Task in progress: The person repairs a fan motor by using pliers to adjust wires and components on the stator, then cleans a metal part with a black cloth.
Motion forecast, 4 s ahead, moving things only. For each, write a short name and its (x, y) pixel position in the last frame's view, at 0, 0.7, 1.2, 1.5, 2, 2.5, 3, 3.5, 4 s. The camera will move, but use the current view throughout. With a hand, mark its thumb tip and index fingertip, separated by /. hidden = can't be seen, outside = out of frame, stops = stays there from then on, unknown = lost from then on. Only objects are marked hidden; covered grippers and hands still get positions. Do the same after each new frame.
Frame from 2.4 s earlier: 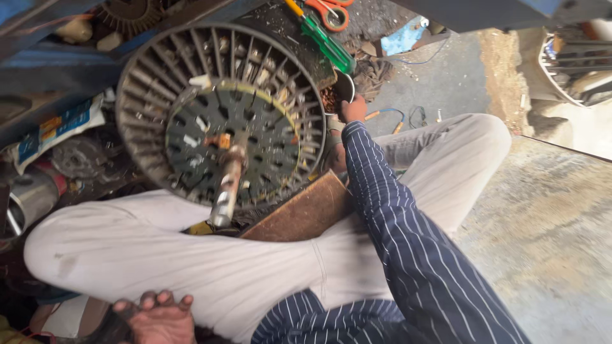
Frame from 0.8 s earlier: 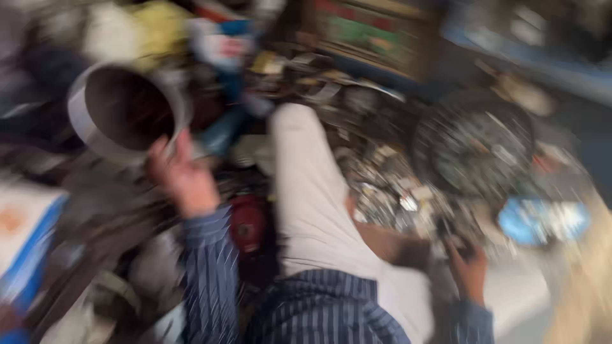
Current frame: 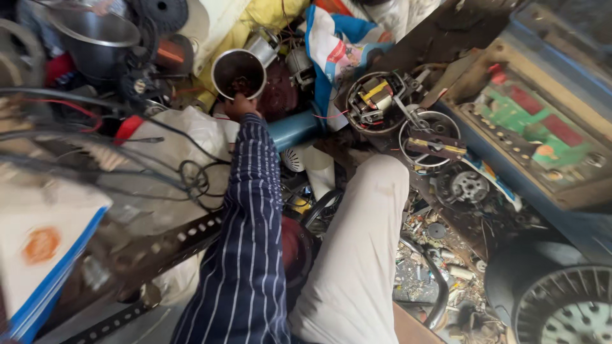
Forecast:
round steel cup with copper scraps: (239, 75) (248, 75) (264, 97) (276, 113) (300, 146) (300, 146) (300, 146) (300, 146) hidden
slotted fan stator with shaft: (581, 328) (581, 328) (581, 328) (581, 328) (581, 328) (581, 328) (581, 328) (581, 328) outside
black cloth: hidden hidden hidden (523, 320) outside outside outside outside outside
left hand: (237, 87)/(227, 82) (236, 77)/(232, 89) (202, 113)/(201, 104) (207, 181)/(220, 164) (377, 254)/(376, 220) (327, 250)/(339, 237) outside outside outside
right hand: (425, 229)/(437, 213) (385, 152)/(404, 143) (466, 212)/(493, 213) (516, 312)/(540, 326) outside outside outside outside outside

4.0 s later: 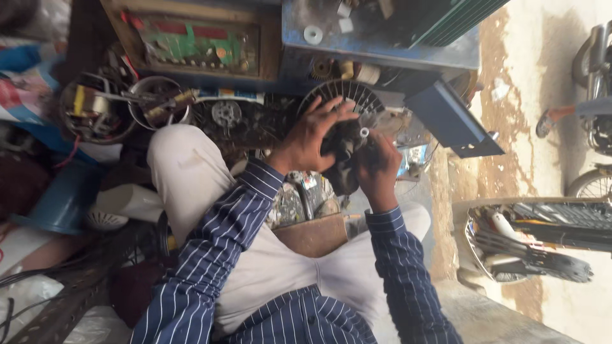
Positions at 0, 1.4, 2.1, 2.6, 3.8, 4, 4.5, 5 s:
black cloth: (348, 158) (362, 159) (355, 157) (357, 156) (375, 130) (374, 132) (374, 153) (357, 153)
left hand: (335, 158)/(352, 104) (338, 170)/(343, 90) (342, 150)/(348, 91) (344, 168)/(347, 92) (339, 178)/(344, 90) (344, 180)/(345, 92) (346, 179)/(351, 93) (342, 155)/(346, 92)
right hand: (361, 150)/(366, 133) (361, 142)/(368, 123) (357, 143)/(359, 132) (357, 144)/(359, 128) (358, 128)/(348, 119) (363, 125)/(356, 115) (372, 134)/(367, 118) (353, 153)/(354, 145)

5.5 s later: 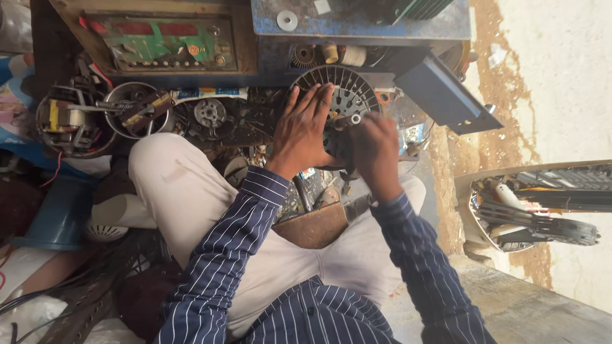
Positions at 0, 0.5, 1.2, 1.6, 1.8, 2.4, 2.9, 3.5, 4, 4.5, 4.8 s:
black cloth: (353, 148) (346, 164) (330, 157) (340, 148) (334, 153) (339, 150) (341, 155) (342, 164) (337, 162) (321, 154) (333, 160)
left hand: (343, 162)/(326, 84) (343, 150)/(325, 82) (337, 149)/(322, 78) (328, 162)/(326, 85) (335, 152)/(325, 84) (341, 158)/(326, 92) (335, 165)/(325, 93) (330, 171)/(326, 95) (329, 149)/(317, 86) (311, 148)/(318, 88) (304, 140)/(315, 89)
right hand: (355, 133)/(353, 127) (345, 160)/(343, 152) (329, 153)/(326, 148) (346, 132)/(346, 119) (338, 155)/(334, 135) (346, 155)/(350, 129) (349, 147)/(349, 137) (345, 156)/(344, 142) (336, 159)/(339, 137) (320, 157)/(322, 136) (332, 144)/(331, 130)

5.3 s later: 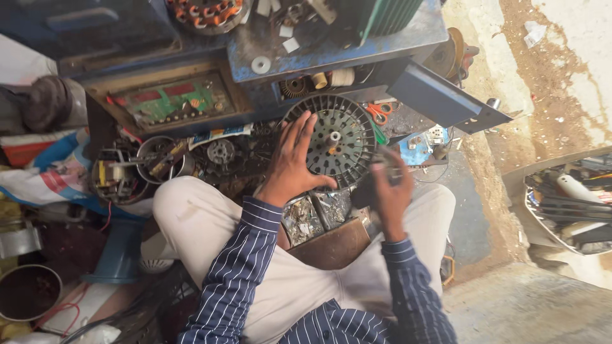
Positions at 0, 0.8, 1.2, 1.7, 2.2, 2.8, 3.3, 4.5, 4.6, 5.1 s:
slotted fan stator with shaft: (333, 141) (292, 155) (301, 205) (300, 205) (300, 227) (296, 216) (305, 195) (285, 193) (288, 194) (293, 201)
black cloth: (373, 183) (385, 165) (313, 214) (309, 224) (303, 217) (312, 211) (313, 229) (320, 211) (292, 215) (306, 229)
left hand: (340, 187)/(311, 111) (182, 143)/(209, 147) (200, 199)/(218, 194) (277, 202)/(282, 202) (298, 223)/(289, 224) (291, 228)/(285, 203) (290, 205)/(286, 201) (271, 201)/(266, 195) (272, 199)/(271, 199) (280, 200)/(279, 206)
right hand: (377, 166)/(390, 153) (416, 149)/(414, 137) (312, 192)/(309, 185) (314, 191)/(318, 192) (298, 201)/(294, 198) (308, 206)/(304, 197) (304, 217)/(305, 209) (317, 190)/(317, 179) (298, 202)/(288, 189) (299, 201)/(300, 190)

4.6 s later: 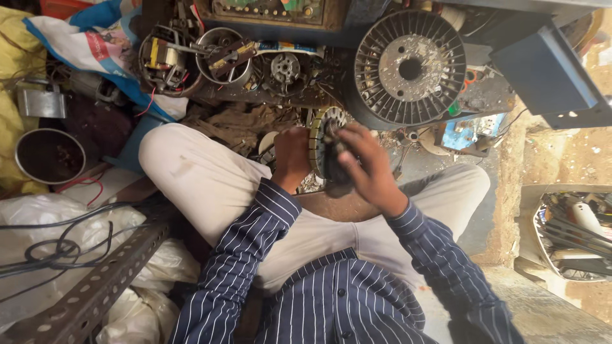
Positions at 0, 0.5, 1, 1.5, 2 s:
slotted fan stator with shaft: (328, 143) (332, 151) (335, 153) (323, 141) (326, 145)
black cloth: (339, 164) (340, 184) (355, 158) (352, 169) (334, 173)
left hand: (310, 143)/(308, 141) (319, 146)/(315, 152) (326, 154)/(318, 154) (318, 145)/(310, 144) (306, 138)/(303, 144)
right hand: (350, 153)/(346, 136) (344, 153)/(347, 142) (366, 185)/(351, 180) (361, 188)/(351, 177) (335, 188)/(332, 175)

